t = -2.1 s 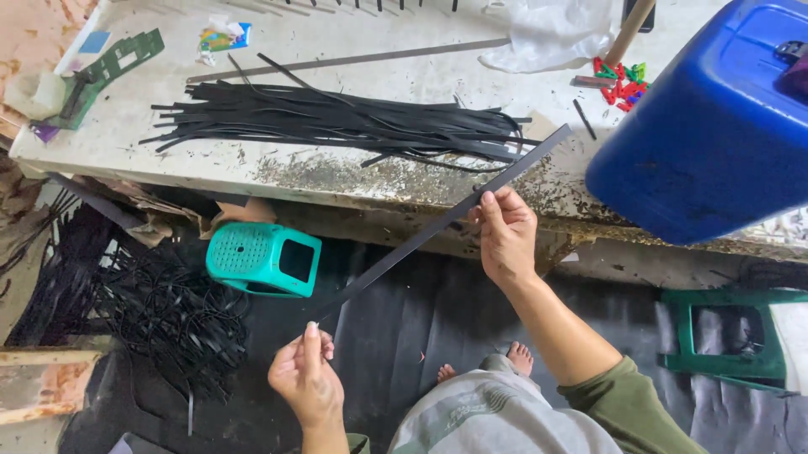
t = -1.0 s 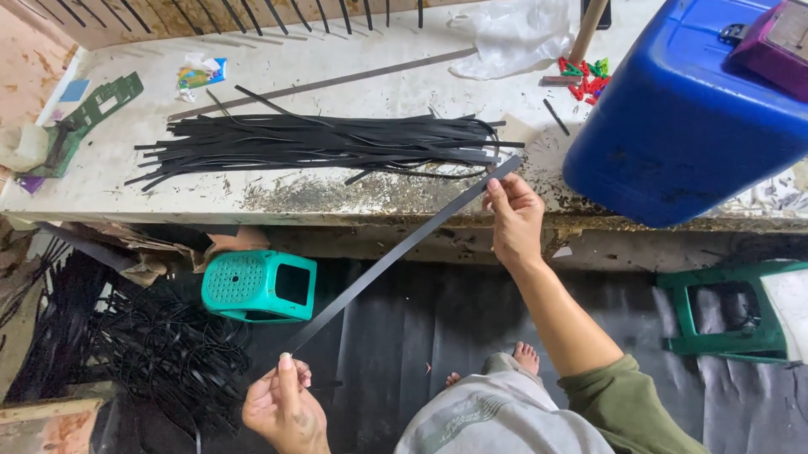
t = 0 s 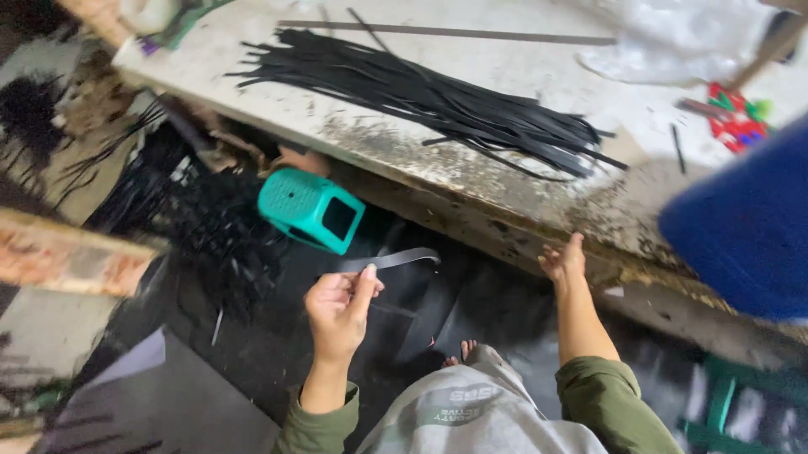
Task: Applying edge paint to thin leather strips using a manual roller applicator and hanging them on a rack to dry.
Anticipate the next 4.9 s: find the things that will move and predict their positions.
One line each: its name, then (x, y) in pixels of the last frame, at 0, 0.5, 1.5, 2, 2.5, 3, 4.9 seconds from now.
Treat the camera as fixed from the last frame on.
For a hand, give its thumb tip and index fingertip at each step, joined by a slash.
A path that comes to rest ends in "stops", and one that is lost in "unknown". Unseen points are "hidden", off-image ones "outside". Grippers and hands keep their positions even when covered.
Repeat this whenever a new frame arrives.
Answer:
black leather strip: (360, 265) (323, 260) (288, 275) (290, 258) (275, 240) (213, 187) outside
left hand: (372, 271)/(371, 273) (339, 265)/(341, 264) (281, 287)/(274, 281) (258, 285)/(258, 290) (257, 263)/(256, 268) (218, 196)/(222, 198) outside
right hand: (583, 230)/(557, 249) (570, 205)/(571, 217) (403, 212)/(392, 224) (441, 149)/(444, 157) (467, 85)/(475, 95) (355, 38)/(364, 44) outside

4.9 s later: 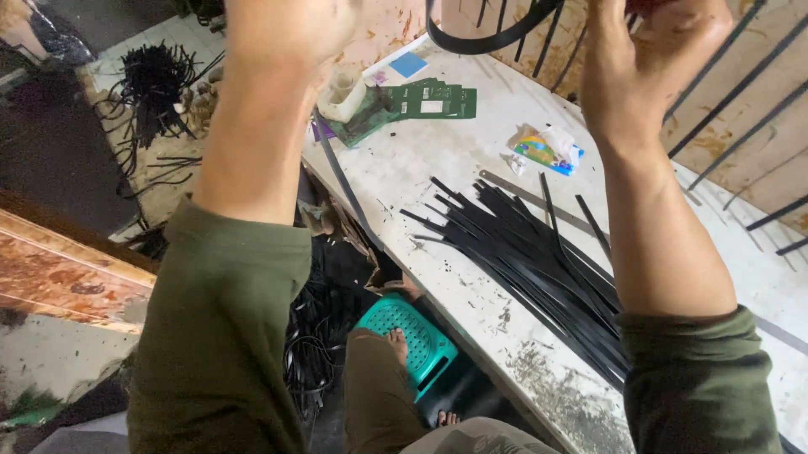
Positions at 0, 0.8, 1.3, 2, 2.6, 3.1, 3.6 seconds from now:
black leather strip: (432, 19) outside outside outside outside outside outside
right hand: outside/(653, 37) outside outside unknown

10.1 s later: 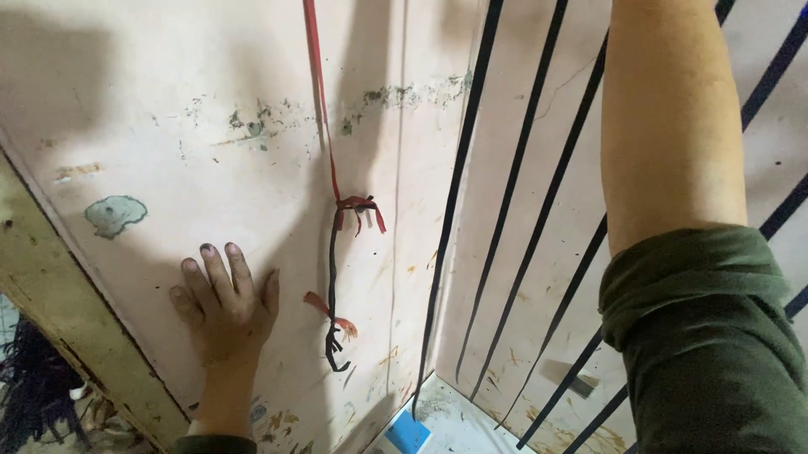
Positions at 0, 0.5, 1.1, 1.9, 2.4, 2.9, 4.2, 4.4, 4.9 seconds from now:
black leather strip: hidden (453, 277) (453, 277) (453, 277) (455, 248) (458, 221) (383, 316) stops
left hand: (278, 274)/(230, 241) (285, 273)/(235, 242) (279, 375)/(230, 307) (236, 395)/(234, 326) (216, 403)/(245, 324) (226, 386)/(253, 332) (210, 403)/(235, 327) (243, 411)/(240, 334) (254, 435)/(235, 334)

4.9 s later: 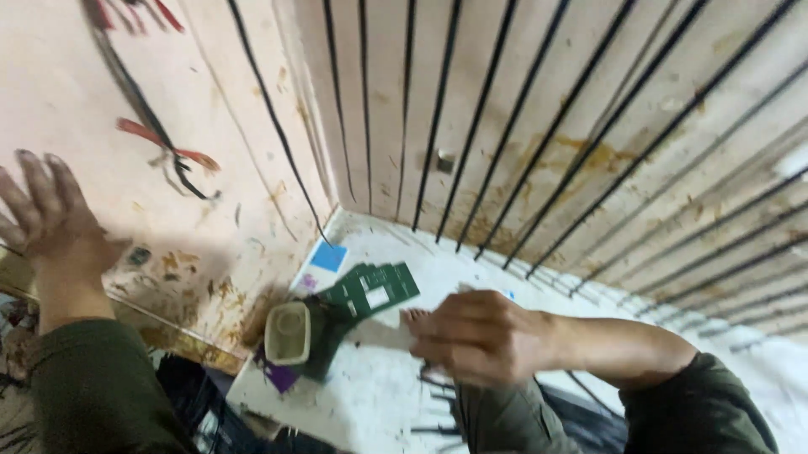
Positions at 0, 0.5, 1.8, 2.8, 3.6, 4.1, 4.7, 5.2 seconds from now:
black leather strip: hidden hidden (658, 450) outside outside outside outside outside
left hand: (133, 244)/(45, 155) (409, 401)/(412, 391) outside outside outside outside outside outside
right hand: (422, 371)/(416, 351) (496, 340)/(492, 329) (587, 401)/(588, 393) outside outside outside outside outside

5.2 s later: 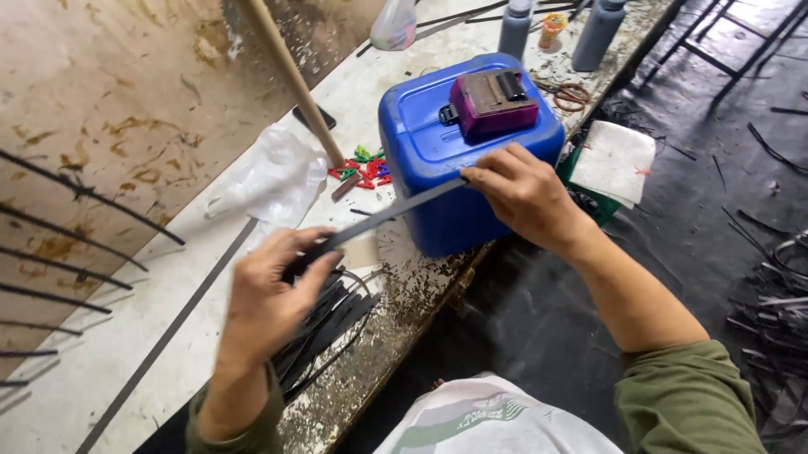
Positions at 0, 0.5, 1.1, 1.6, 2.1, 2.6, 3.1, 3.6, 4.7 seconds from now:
black leather strip: (309, 256) (400, 45) outside (458, 13) (420, 28) (359, 81) (354, 113) (374, 116) (420, 108)
left hand: (338, 254)/(340, 230) (416, 37)/(403, 27) outside outside outside (374, 73)/(372, 61) (362, 115)/(357, 112) (370, 119)/(374, 119) (418, 104)/(420, 105)
right hand: (468, 176)/(466, 175) (505, 90)/(506, 85) (506, 71)/(508, 62) (503, 83)/(507, 72) (505, 79)/(506, 72) (491, 89)/(484, 88) (495, 97)/(489, 94) (504, 95)/(507, 97) (539, 98)/(541, 97)

